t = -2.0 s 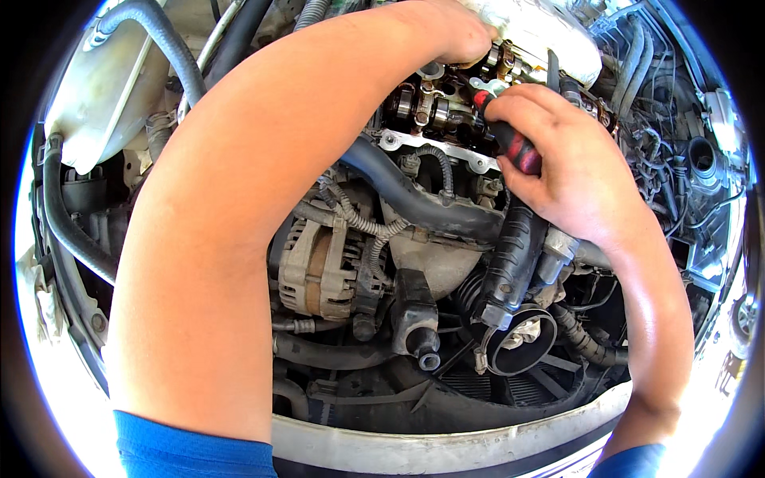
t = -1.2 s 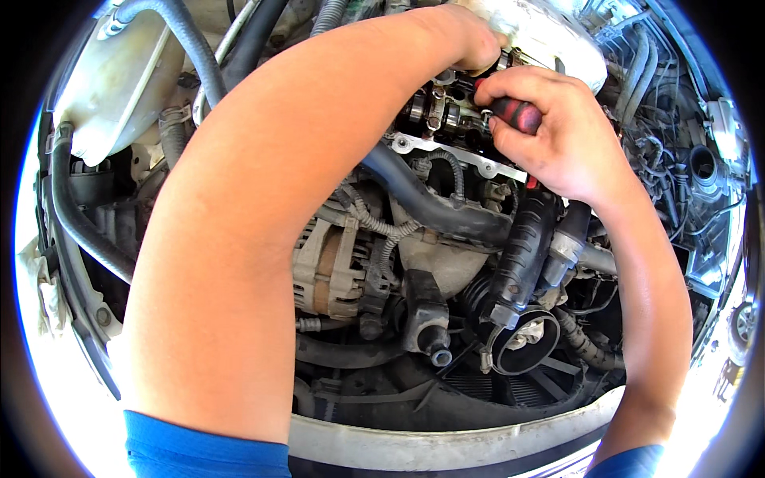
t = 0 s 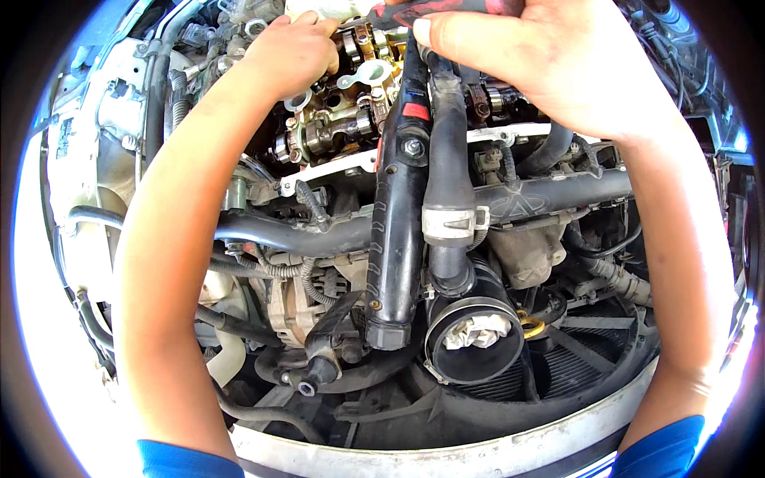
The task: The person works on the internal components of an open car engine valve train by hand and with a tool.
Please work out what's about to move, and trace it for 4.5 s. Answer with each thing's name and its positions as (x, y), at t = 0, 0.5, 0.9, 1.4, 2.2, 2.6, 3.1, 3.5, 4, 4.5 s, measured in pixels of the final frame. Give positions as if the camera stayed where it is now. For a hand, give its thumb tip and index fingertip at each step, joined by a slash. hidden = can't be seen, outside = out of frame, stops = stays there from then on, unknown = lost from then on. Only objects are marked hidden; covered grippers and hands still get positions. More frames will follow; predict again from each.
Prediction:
red and black screwdriver: (406, 13) (403, 12) (400, 6) outside hidden hidden (431, 6) (431, 5) (423, 11) hidden
left hand: (312, 69)/(323, 71) (312, 63)/(335, 58) (291, 63)/(313, 48) (307, 64)/(328, 48) (301, 70)/(321, 58) (304, 77)/(327, 65) (315, 78)/(313, 78) (314, 80)/(322, 75) (307, 77)/(323, 69) (319, 75)/(325, 66)
right hand: (450, 27)/(416, 12) (432, 8)/outside outside outside (428, 38)/(418, 17) (434, 25)/(422, 12) (463, 1)/outside outside (428, 5)/outside outside

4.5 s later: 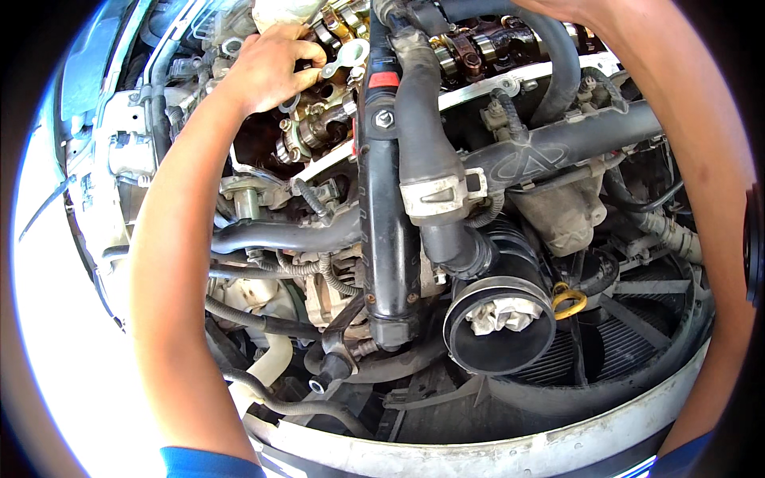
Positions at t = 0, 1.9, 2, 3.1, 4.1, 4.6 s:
red and black screwdriver: hidden (331, 8) (335, 9) (288, 13) outside hidden
left hand: (310, 70)/(315, 59) (309, 60)/(317, 19) (309, 63)/(321, 17) (295, 73)/(312, 50) (306, 75)/(291, 66) (306, 71)/(294, 65)
right hand: outside outside outside (268, 30)/(312, 14) (289, 14)/(329, 18) (298, 31)/(311, 25)

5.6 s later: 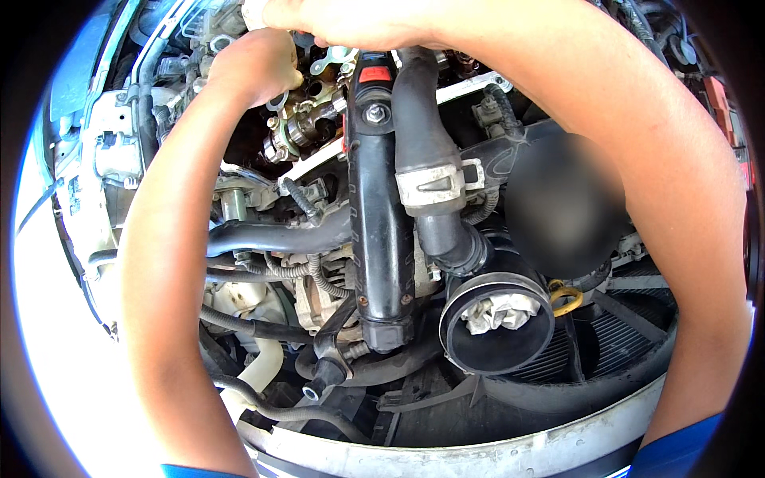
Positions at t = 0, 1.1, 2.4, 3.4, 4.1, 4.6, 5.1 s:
left hand: (289, 78)/(281, 70) (287, 70)/(275, 68) (289, 73)/(276, 72) (284, 73)/(277, 69) (274, 70)/(270, 66) (279, 77)/(276, 71) (281, 72)/(276, 67)
right hand: (288, 24)/(310, 13) (297, 28)/(313, 19) (277, 27)/(299, 19) (317, 37)/(301, 28) (312, 34)/(300, 29) (322, 36)/(306, 31) (307, 30)/(295, 23)

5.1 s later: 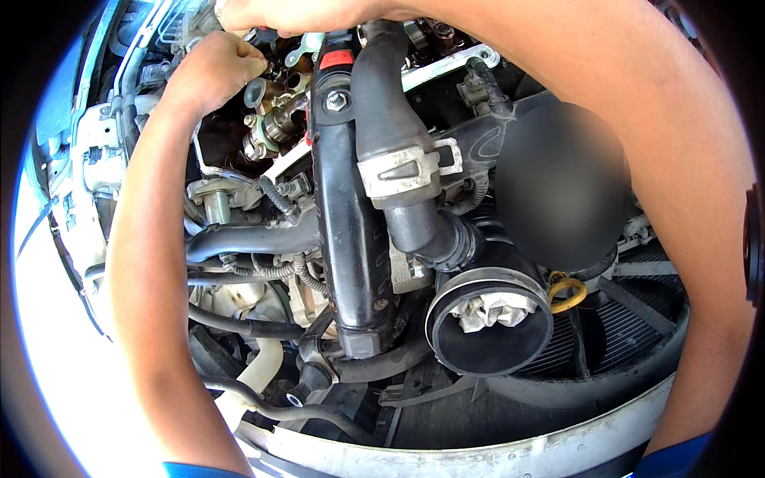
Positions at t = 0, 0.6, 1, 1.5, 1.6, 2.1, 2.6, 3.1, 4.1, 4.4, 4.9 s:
right hand: (273, 21)/(263, 17) (283, 35)/(270, 28) (277, 28)/(274, 24) (240, 29)/(267, 18) (238, 27)/(268, 17) (282, 36)/(277, 30) (295, 41)/(285, 33) (310, 53)/(291, 35) (320, 51)/(300, 34) (321, 51)/(299, 34) (262, 24)/(287, 9)

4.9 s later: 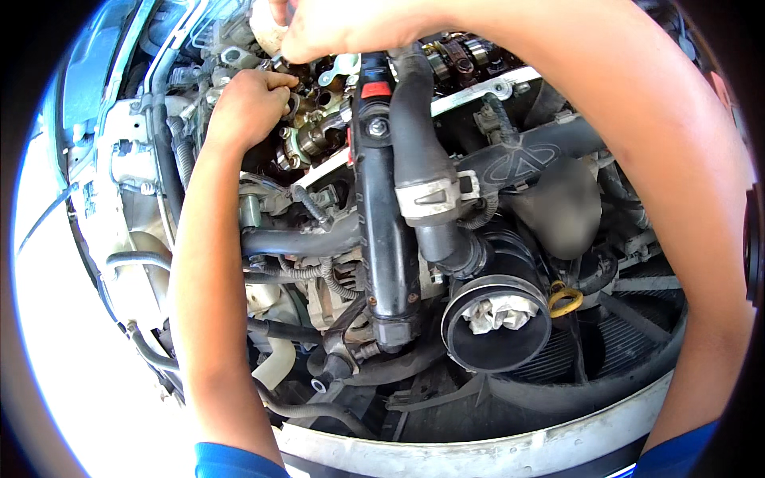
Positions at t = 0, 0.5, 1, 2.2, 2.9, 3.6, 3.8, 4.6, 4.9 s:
red and black screwdriver: (282, 53) (287, 58) (285, 51) (303, 82) (293, 70) (303, 75) (301, 72) (308, 63) (305, 64)
left hand: (282, 91)/(288, 82) (277, 94)/(294, 81) (279, 92)/(292, 81) (296, 95)/(301, 84) (297, 96)/(294, 88) (283, 78)/(281, 66) (294, 73)/(284, 48) (305, 82)/(293, 64) (297, 82)/(288, 53)
right hand: (312, 49)/(331, 36) (277, 31)/(298, 12) (288, 51)/(304, 35) (330, 74)/(314, 67) (318, 64)/(297, 56) (328, 70)/(307, 56) (331, 68)/(310, 55) (325, 56)/(320, 39) (329, 44)/(332, 32)

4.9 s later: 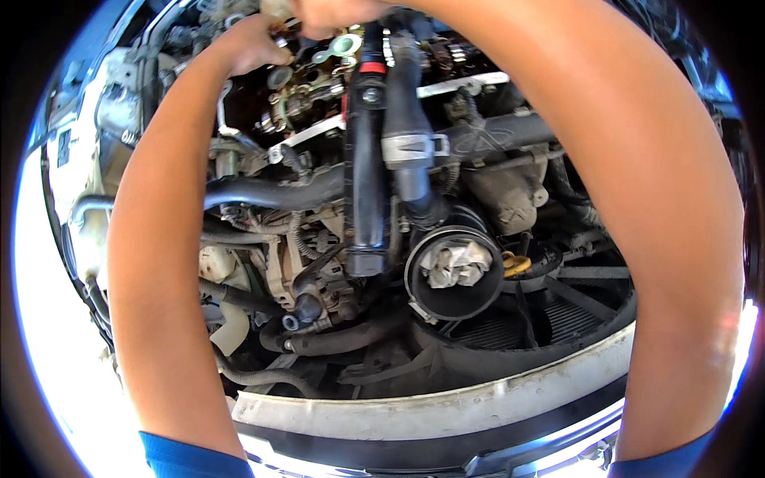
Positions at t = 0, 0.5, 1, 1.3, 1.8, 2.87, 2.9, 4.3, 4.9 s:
red and black screwdriver: (303, 42) (296, 43) (285, 48) (308, 36) hidden hidden hidden outside hidden
left hand: (281, 61)/(278, 34) (272, 63)/(270, 43) (277, 67)/(272, 42) (275, 66)/(272, 38) (262, 71)/(274, 43) (283, 67)/(281, 37) (286, 68)/(283, 38) (275, 71)/(272, 31) (279, 69)/(271, 65)
right hand: (328, 29)/(331, 19) (309, 32)/(314, 23) (307, 33)/(312, 23) (311, 32)/(316, 23) (298, 31)/(304, 22) (302, 22)/(303, 17) (303, 21)/(303, 17) outside outside

